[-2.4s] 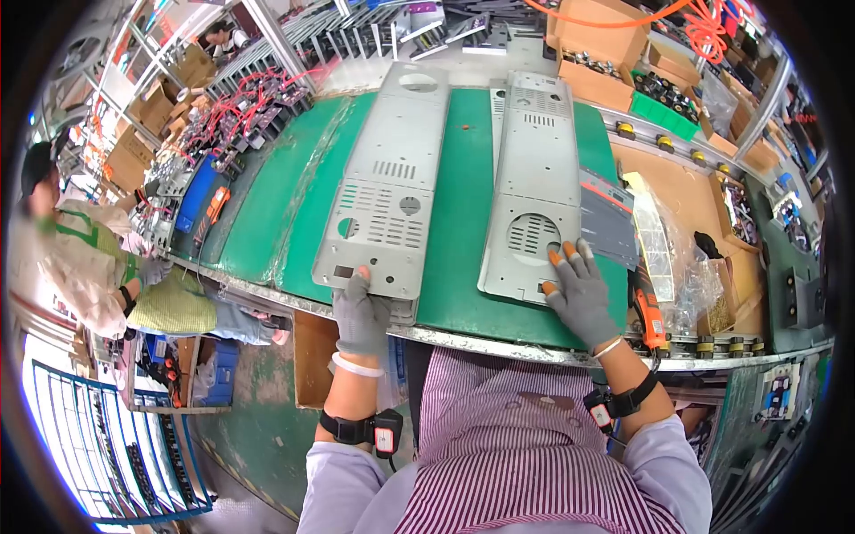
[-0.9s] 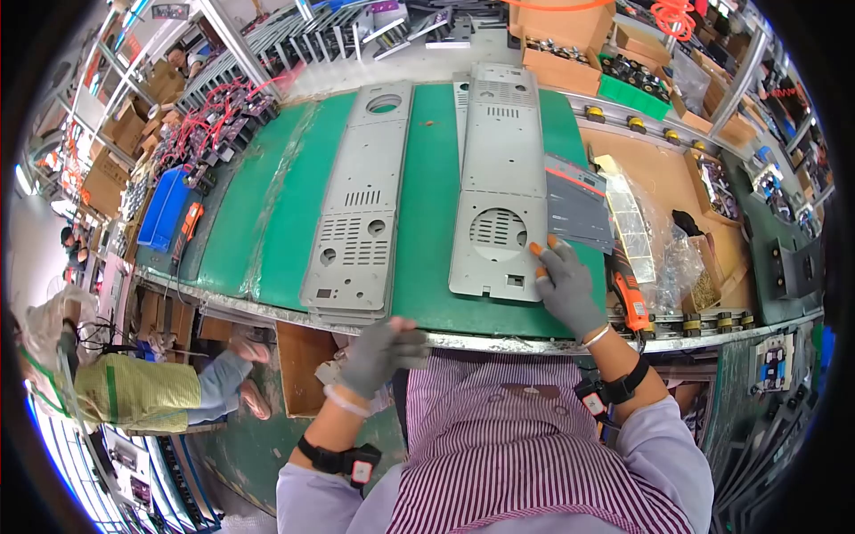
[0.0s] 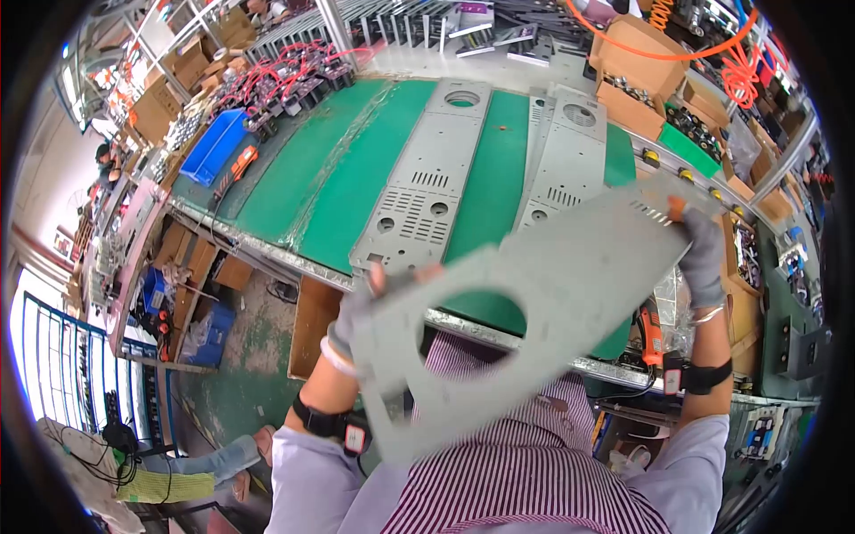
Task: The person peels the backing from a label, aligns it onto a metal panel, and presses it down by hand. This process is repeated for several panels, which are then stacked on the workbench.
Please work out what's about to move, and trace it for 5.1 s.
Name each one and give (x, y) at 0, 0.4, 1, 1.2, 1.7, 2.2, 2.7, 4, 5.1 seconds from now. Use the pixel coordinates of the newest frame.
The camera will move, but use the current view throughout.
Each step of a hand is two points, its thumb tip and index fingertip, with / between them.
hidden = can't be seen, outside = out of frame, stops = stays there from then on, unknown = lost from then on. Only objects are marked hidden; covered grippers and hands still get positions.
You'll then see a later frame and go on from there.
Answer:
grey vented metal panel: (548, 287) (604, 217) (552, 226) (549, 225) (555, 217) stops
grey and orange control label: hidden hidden (624, 204) (622, 207) (647, 209) (567, 262) (572, 270) (536, 272) (568, 308)
left hand: (400, 287)/(438, 277) (540, 345)/(544, 312) (518, 313)/(522, 287) (520, 313)/(523, 289) (509, 308)/(501, 291) (556, 341)/(547, 332) (593, 351)/(588, 335) (545, 355)/(543, 343) (340, 345)/(335, 344)
right hand: (668, 232)/(674, 199) (635, 209)/(629, 200) (624, 239)/(637, 210) (621, 228)/(634, 210) (647, 229)/(647, 217) (558, 296)/(555, 281) (566, 318)/(541, 320) (557, 314)/(521, 302) (573, 341)/(557, 310)

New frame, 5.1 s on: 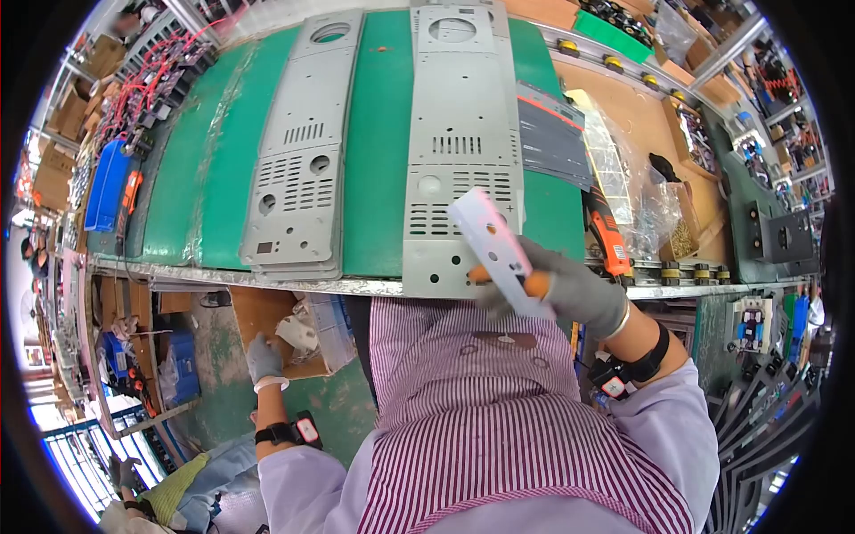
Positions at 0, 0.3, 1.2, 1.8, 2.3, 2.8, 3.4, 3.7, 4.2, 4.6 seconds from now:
grey and orange control label: (498, 254) (459, 324) (460, 269) stops
left hand: (280, 342)/(275, 342) (394, 332)/(396, 339) (405, 267)/(400, 275) (408, 267)/(398, 278) stops
right hand: (516, 295)/(486, 252) (505, 353)/(478, 304) (523, 272)/(523, 275) (521, 273)/(523, 273) (522, 274)/(523, 273) (523, 273)/(525, 273) (519, 271)/(522, 274) (520, 273)/(524, 275) (525, 272)/(527, 274) (519, 272)/(530, 268)

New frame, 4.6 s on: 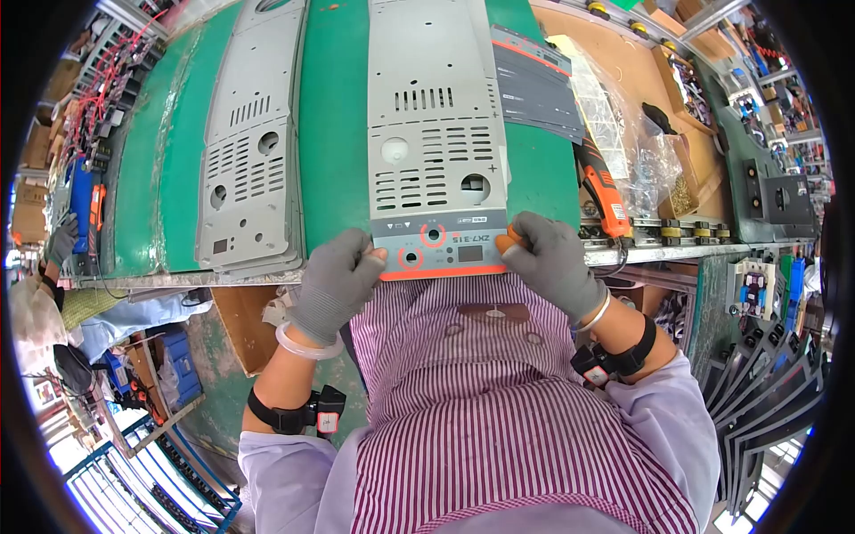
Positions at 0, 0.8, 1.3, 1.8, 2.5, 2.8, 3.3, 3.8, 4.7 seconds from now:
grey vented metal panel: (427, 109) (374, 75) (214, 76) (239, 88) (251, 77) stops
grey vented metal panel: hidden (441, 45) (441, 45) (441, 45) (441, 45) (444, 50) (447, 60) (450, 55) (427, 59)
grey and orange control label: (440, 244) (378, 251) hidden hidden hidden hidden hidden hidden hidden
grey and orange control label: hidden hidden hidden hidden hidden (548, 50) (548, 50) (537, 45) (406, 207)
left hand: (380, 253)/(366, 259) (378, 269)/(337, 201) (168, 248)/(163, 210) (209, 222)/(210, 203) (237, 274)/(265, 286) (368, 242)/(353, 219) (395, 217)/(391, 211) (393, 218)/(381, 215) (520, 296)/(504, 290)
right hand: (506, 244)/(520, 239) (493, 238)/(476, 238) (478, 218)/(478, 165) (484, 217)/(478, 165) (485, 212)/(483, 157) (489, 216)/(480, 163) (537, 125)/(538, 83) (551, 73)/(553, 70) (477, 203)/(403, 227)

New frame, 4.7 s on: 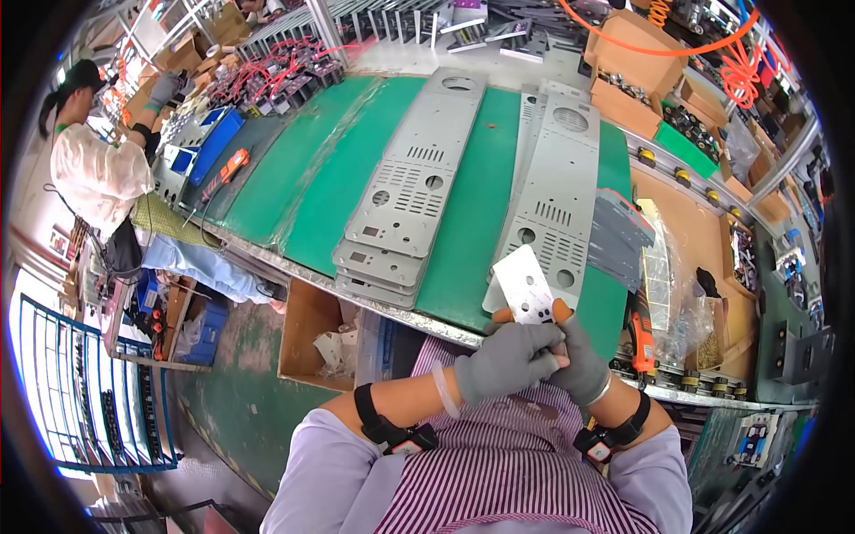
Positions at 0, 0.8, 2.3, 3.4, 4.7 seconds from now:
grey and orange control label: (525, 286) (526, 278) (515, 348) (536, 299) (532, 298)
left hand: (564, 362)/(555, 357) (538, 361)/(532, 350) (469, 347)/(469, 356) (495, 286)/(486, 295) (496, 286)/(484, 294)
right hand: (558, 299)/(510, 301) (544, 296)/(504, 297) (532, 392)/(515, 347) (570, 313)/(576, 321) (569, 317)/(574, 321)

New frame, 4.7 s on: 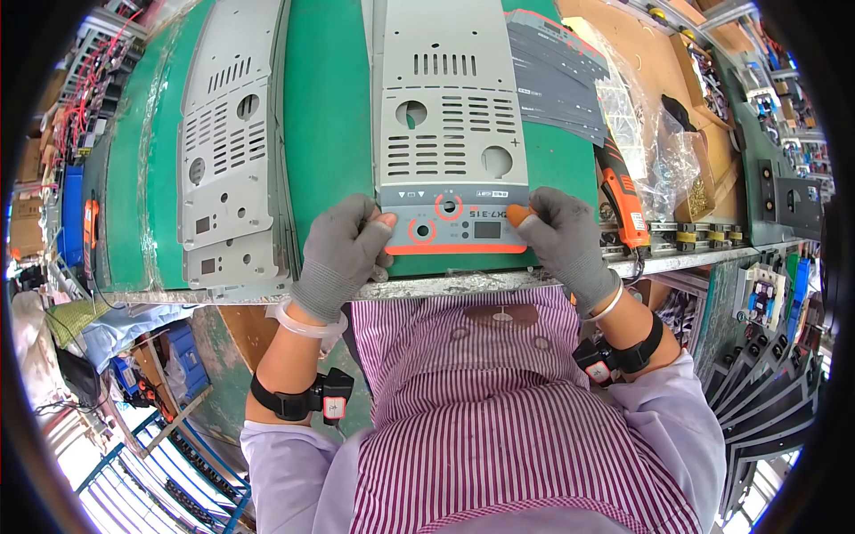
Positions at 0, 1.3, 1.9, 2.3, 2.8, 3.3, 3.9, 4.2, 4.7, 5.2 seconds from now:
grey vented metal panel: (446, 88) (446, 88) (446, 88) (446, 88) (392, 72) (211, 86) (211, 99) (198, 99) (197, 92) (207, 88)
grey and orange control label: (453, 219) (457, 220) (458, 220) (471, 224) hidden hidden hidden hidden hidden hidden
left hand: (389, 216)/(378, 234) (390, 214)/(380, 234) (389, 226)/(367, 224) (440, 237)/(440, 171) (365, 369)/(360, 321) (181, 280)/(168, 256) (188, 273)/(176, 272) (191, 274)/(158, 253) (189, 268)/(180, 257) (172, 223)/(175, 215)
right hand: (522, 219)/(530, 219) (519, 217)/(540, 224) (513, 219)/(546, 218) (540, 232)/(533, 235) (452, 80)/(420, 74) (248, 43)/(273, 30) (246, 79)/(283, 61) (318, 77)/(343, 44) (273, 108)/(308, 84) (243, 167)/(267, 157)

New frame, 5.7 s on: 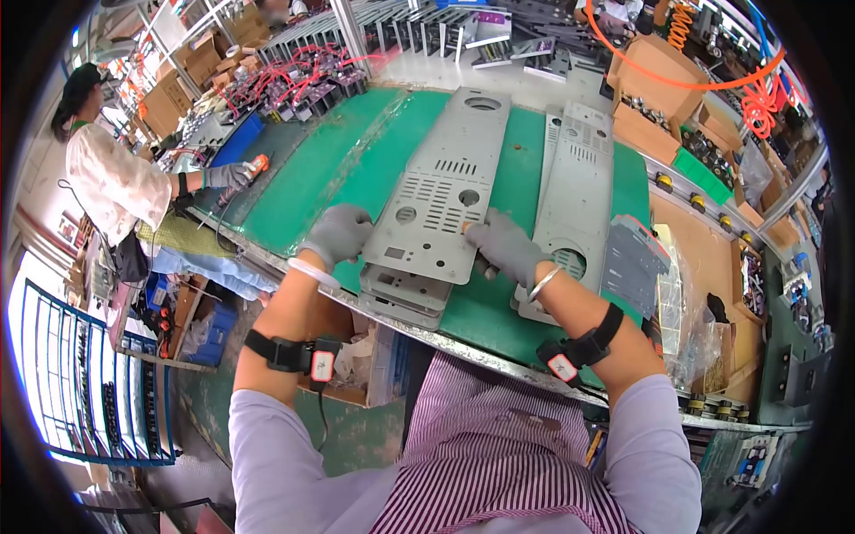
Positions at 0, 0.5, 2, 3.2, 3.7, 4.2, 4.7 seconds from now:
grey vented metal panel: (452, 174) (446, 193) (452, 182) (455, 174) (467, 169) stops
grey vented metal panel: (577, 200) (577, 200) (577, 200) (577, 200) (574, 205) (577, 202) (547, 201)
left hand: (369, 230)/(367, 238) (369, 243)/(363, 232) (408, 201)/(401, 204) (407, 211)/(392, 187) (412, 216)/(396, 190) (499, 225)/(488, 201) (541, 247)/(563, 234)
right hand: (466, 230)/(471, 233) (455, 260)/(469, 249) (457, 216)/(476, 209) (577, 316)/(585, 279) (564, 333)/(560, 282) (564, 333)/(559, 283) (651, 263)/(680, 217)

